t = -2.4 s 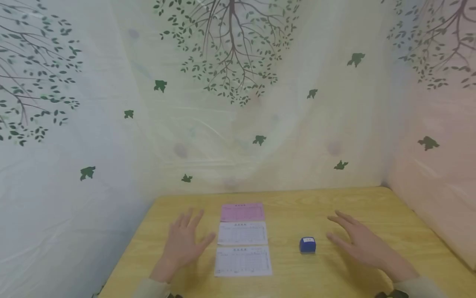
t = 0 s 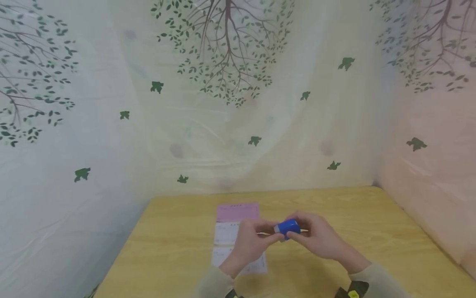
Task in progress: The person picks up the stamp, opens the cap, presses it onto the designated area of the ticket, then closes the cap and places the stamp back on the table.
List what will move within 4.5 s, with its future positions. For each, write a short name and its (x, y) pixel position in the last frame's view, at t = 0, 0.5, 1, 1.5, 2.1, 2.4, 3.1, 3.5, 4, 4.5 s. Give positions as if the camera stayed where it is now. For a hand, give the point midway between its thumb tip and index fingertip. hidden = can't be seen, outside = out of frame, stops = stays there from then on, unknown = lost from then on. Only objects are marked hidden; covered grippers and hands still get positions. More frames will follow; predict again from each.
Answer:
blue stamp: (289, 228) (307, 218) (311, 218) (311, 220) (296, 218) (295, 218) (283, 213) (267, 208) (257, 207) (254, 208)
gray stamp cap: (277, 230) (283, 255) (298, 263) (298, 264) (293, 263) stops
left hand: (281, 230) (289, 251) (301, 267) (302, 266) (225, 218) stops
right hand: (286, 226) (304, 217) (307, 218) (308, 218) (293, 219) (291, 218) (279, 214) (264, 211) (254, 211) (253, 210)

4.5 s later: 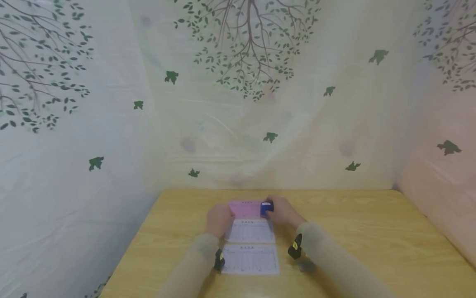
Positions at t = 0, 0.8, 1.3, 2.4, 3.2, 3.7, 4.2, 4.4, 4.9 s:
blue stamp: (267, 208) (266, 211) (266, 212) (266, 210) (271, 197) (299, 194) (321, 205) (324, 208) (315, 215)
left hand: (233, 216) (231, 219) (233, 218) (236, 216) (237, 218) (237, 216) (238, 224) (238, 226) (238, 231)
right hand: (266, 209) (264, 212) (265, 214) (266, 213) (271, 199) (297, 194) (318, 205) (322, 209) (314, 216)

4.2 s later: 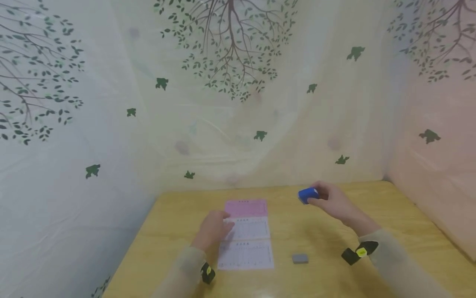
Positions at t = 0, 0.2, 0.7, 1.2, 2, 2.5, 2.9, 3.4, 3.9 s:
blue stamp: (309, 195) (312, 197) (304, 205) (292, 210) (270, 218) (261, 222) (257, 228) stops
right hand: (306, 195) (310, 198) (303, 206) (292, 211) (268, 220) (258, 225) (256, 231) stops

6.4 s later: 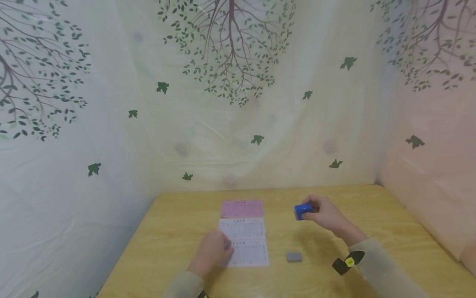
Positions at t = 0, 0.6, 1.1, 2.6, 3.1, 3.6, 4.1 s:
blue stamp: (303, 211) (282, 237) (265, 249) (255, 255) stops
right hand: (302, 212) (281, 239) (263, 253) (254, 257) stops

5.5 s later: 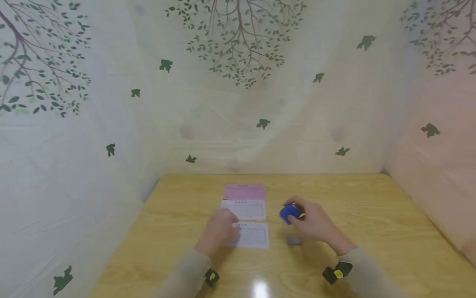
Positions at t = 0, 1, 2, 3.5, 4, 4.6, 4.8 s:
blue stamp: (290, 214) (314, 216) (298, 221) (293, 225) (289, 225) (288, 225) (292, 225)
gray stamp cap: (295, 241) (296, 244) (280, 218) (280, 225) (278, 226) (278, 227) (283, 231)
left hand: (239, 226) (297, 246) (284, 218) (289, 227) (286, 227) (281, 226) (280, 226)
right hand: (287, 212) (312, 214) (295, 219) (289, 226) stops

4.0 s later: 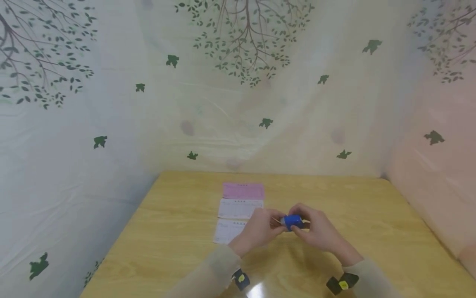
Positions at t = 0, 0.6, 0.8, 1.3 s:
blue stamp: (293, 222) (292, 221) (296, 222) (300, 229)
gray stamp cap: (283, 222) (283, 224) (289, 227) (296, 236)
right hand: (290, 222) (290, 222) (292, 223) (295, 231)

